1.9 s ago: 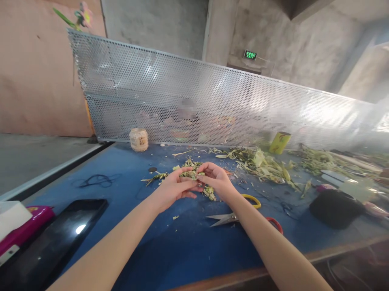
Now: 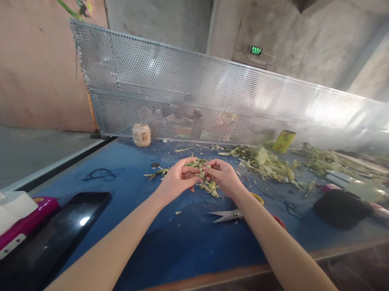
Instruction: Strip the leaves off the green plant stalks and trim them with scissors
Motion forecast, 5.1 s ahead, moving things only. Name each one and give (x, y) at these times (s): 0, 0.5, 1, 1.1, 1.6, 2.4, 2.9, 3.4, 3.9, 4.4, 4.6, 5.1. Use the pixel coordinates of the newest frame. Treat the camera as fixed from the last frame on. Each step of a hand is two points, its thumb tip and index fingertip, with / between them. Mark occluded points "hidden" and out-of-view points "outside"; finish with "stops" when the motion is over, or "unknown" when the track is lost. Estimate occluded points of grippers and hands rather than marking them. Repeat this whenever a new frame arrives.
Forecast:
left hand: (202, 178)/(197, 160) (198, 179)/(192, 155) (193, 171)/(187, 155) (192, 170)/(187, 156) (193, 175)/(189, 153) (190, 172)/(193, 149) (192, 178)/(191, 151) (197, 176)/(193, 158) (200, 178)/(196, 160) (202, 183)/(200, 160) (202, 181)/(198, 160) (195, 171)/(192, 156)
right hand: (203, 169)/(207, 167) (206, 168)/(210, 165) (203, 175)/(204, 175) (201, 182)/(197, 182) (199, 180)/(201, 183) (202, 183)/(202, 187) (206, 174)/(205, 176) (202, 173)/(204, 169) (203, 172)/(207, 181) (205, 167)/(206, 176) (206, 166)/(209, 176) (208, 164)/(209, 175)

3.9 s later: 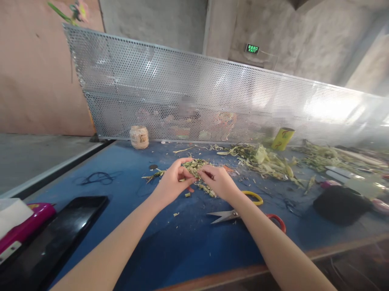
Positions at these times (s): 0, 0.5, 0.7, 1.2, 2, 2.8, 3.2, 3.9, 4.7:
left hand: (197, 179)/(193, 161) (199, 184)/(197, 160) (199, 183)/(195, 160) (191, 173)/(189, 157) (195, 178)/(188, 162) (196, 181)/(189, 162) (193, 176)/(189, 170) (192, 174)/(190, 168) (194, 172)/(191, 165)
right hand: (200, 173)/(205, 182) (202, 168)/(203, 176) (203, 167)/(206, 177) (205, 165)/(206, 175) (199, 176)/(196, 176) (198, 176)/(193, 177) (200, 176)/(191, 175) (195, 178)/(189, 172) (195, 177)/(191, 174)

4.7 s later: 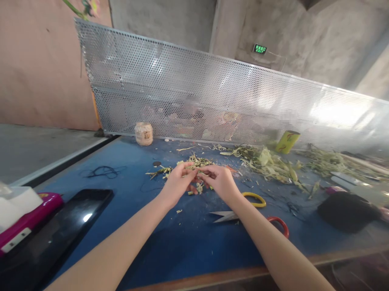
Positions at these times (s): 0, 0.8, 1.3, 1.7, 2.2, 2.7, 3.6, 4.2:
left hand: (199, 170)/(195, 163) (192, 168)/(185, 150) (196, 164)/(186, 151) (192, 166)/(189, 157) (193, 164)/(189, 143) (190, 160)/(183, 142) (193, 165)/(186, 148) (196, 167)/(192, 148)
right hand: (200, 176)/(195, 172) (197, 175)/(189, 168) (199, 170)/(192, 164) (197, 172)/(189, 165) (200, 167)/(193, 163) (198, 169)/(190, 162) (198, 170)/(195, 183) (199, 170)/(191, 163)

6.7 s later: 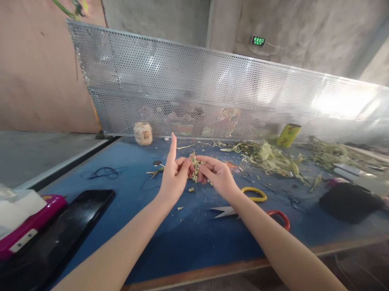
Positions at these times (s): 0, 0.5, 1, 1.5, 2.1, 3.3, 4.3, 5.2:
left hand: (192, 159)/(172, 136) (201, 168)/(178, 144) (203, 173)/(187, 144) (203, 174)/(185, 144) (201, 176)/(189, 140) (186, 163)/(162, 141) (193, 175)/(189, 148) (197, 173)/(193, 147)
right hand: (199, 166)/(192, 159) (200, 165)/(196, 164) (200, 166)/(198, 169) (203, 163)/(201, 167) (200, 168)/(199, 173) (202, 182)/(200, 179) (198, 174)/(199, 160) (199, 169)/(205, 158)

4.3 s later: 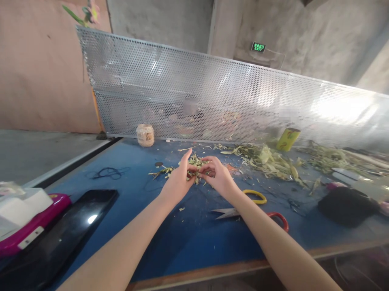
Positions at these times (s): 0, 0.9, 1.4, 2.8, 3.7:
left hand: (195, 177)/(191, 150) (199, 175)/(195, 149) (204, 174)/(186, 147) (199, 164)/(187, 152) (200, 167)/(184, 149)

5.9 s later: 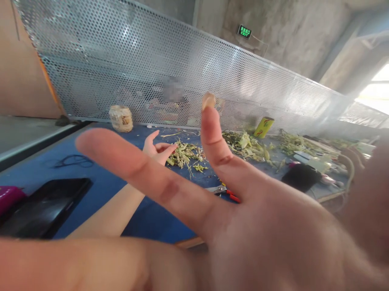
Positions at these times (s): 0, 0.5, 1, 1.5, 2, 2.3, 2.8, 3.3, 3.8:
leafy green plant sprig: hidden hidden hidden (180, 160) (180, 163) (181, 161) (181, 159) (186, 166) (183, 165)

